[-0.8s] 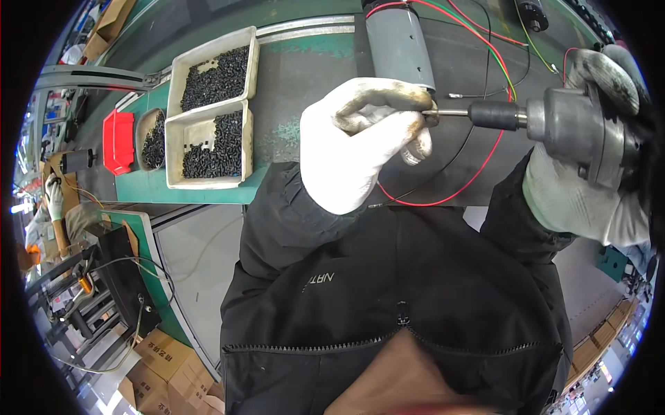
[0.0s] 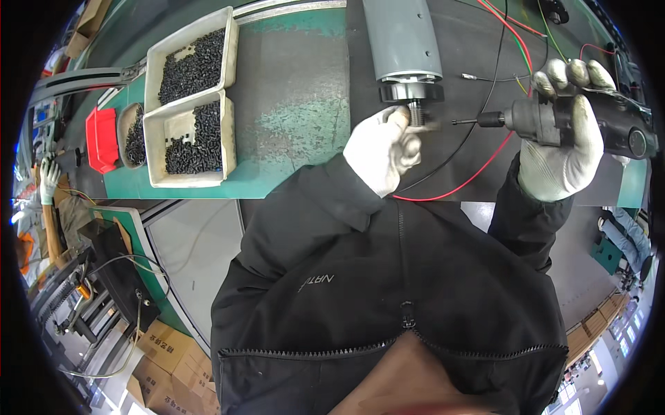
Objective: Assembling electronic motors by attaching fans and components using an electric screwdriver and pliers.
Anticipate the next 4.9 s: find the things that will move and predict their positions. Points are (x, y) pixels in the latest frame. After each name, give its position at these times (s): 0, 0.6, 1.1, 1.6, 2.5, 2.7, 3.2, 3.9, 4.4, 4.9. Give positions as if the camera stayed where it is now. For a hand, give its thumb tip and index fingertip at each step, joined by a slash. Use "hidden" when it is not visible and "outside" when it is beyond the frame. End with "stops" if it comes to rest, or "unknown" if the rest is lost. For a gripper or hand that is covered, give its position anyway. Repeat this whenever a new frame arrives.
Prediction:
grey and black power screwdriver: (566, 121) (570, 135) (554, 92) (533, 196) hidden hidden hidden hidden (551, 125) (566, 132)
grey cylindrical motor with fan and wires: (403, 41) (427, 54) (415, 47) (417, 43) (417, 43) (417, 43) (417, 43) (417, 43) (417, 57) (417, 56)
left hand: (407, 112)/(419, 115) (431, 127)/(429, 115) (428, 123)/(428, 115) (358, 134)/(353, 129) (432, 101)/(434, 141) (436, 96)/(452, 137) (464, 115)/(465, 139) (465, 121)/(456, 159) (417, 120)/(426, 113) (425, 121)/(431, 117)
right hand: (583, 116)/(594, 67) (548, 113)/(575, 65) (522, 78)/(534, 44) (602, 113)/(601, 93) unknown

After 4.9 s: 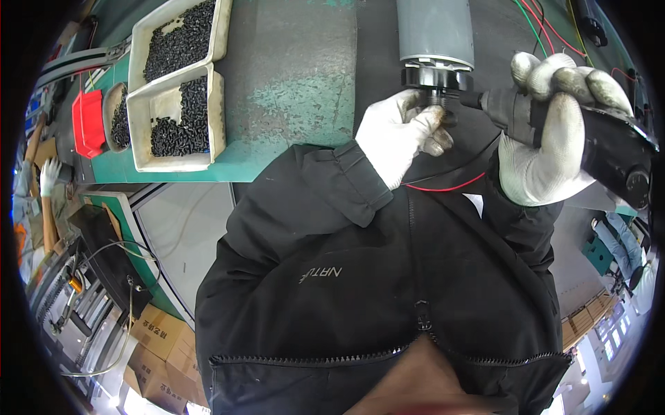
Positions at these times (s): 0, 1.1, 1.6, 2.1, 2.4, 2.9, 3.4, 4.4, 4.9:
grey and black power screwdriver: (582, 137) (652, 195) hidden hidden hidden hidden hidden hidden hidden
grey cylindrical motor with fan and wires: (435, 35) outside outside outside outside outside outside (512, 38) (520, 163)
blue-handled pliers: (604, 144) (604, 144) (594, 143) (617, 152) hidden (516, 86) (517, 88) (591, 103) (571, 170)
small black retaining ring: hidden hidden hidden hidden hidden (469, 55) (475, 56) (528, 132) (549, 179)
left hand: (437, 106)/(443, 102) (353, 129)/(349, 109) (130, 99)/(121, 98) (108, 111)/(109, 111) (96, 123)/(98, 117) (450, 27)/(452, 29) (452, 24)/(445, 29) (560, 89)/outside (517, 258)/(619, 175)
right hand: (572, 106)/(603, 79) (629, 162)/(634, 169) (592, 141)/(597, 140) (592, 148)/(594, 140) (594, 143)/(600, 113) (560, 123)/(564, 50) (563, 124)/(568, 57) (582, 135)/(571, 76) (628, 247)/(648, 191)

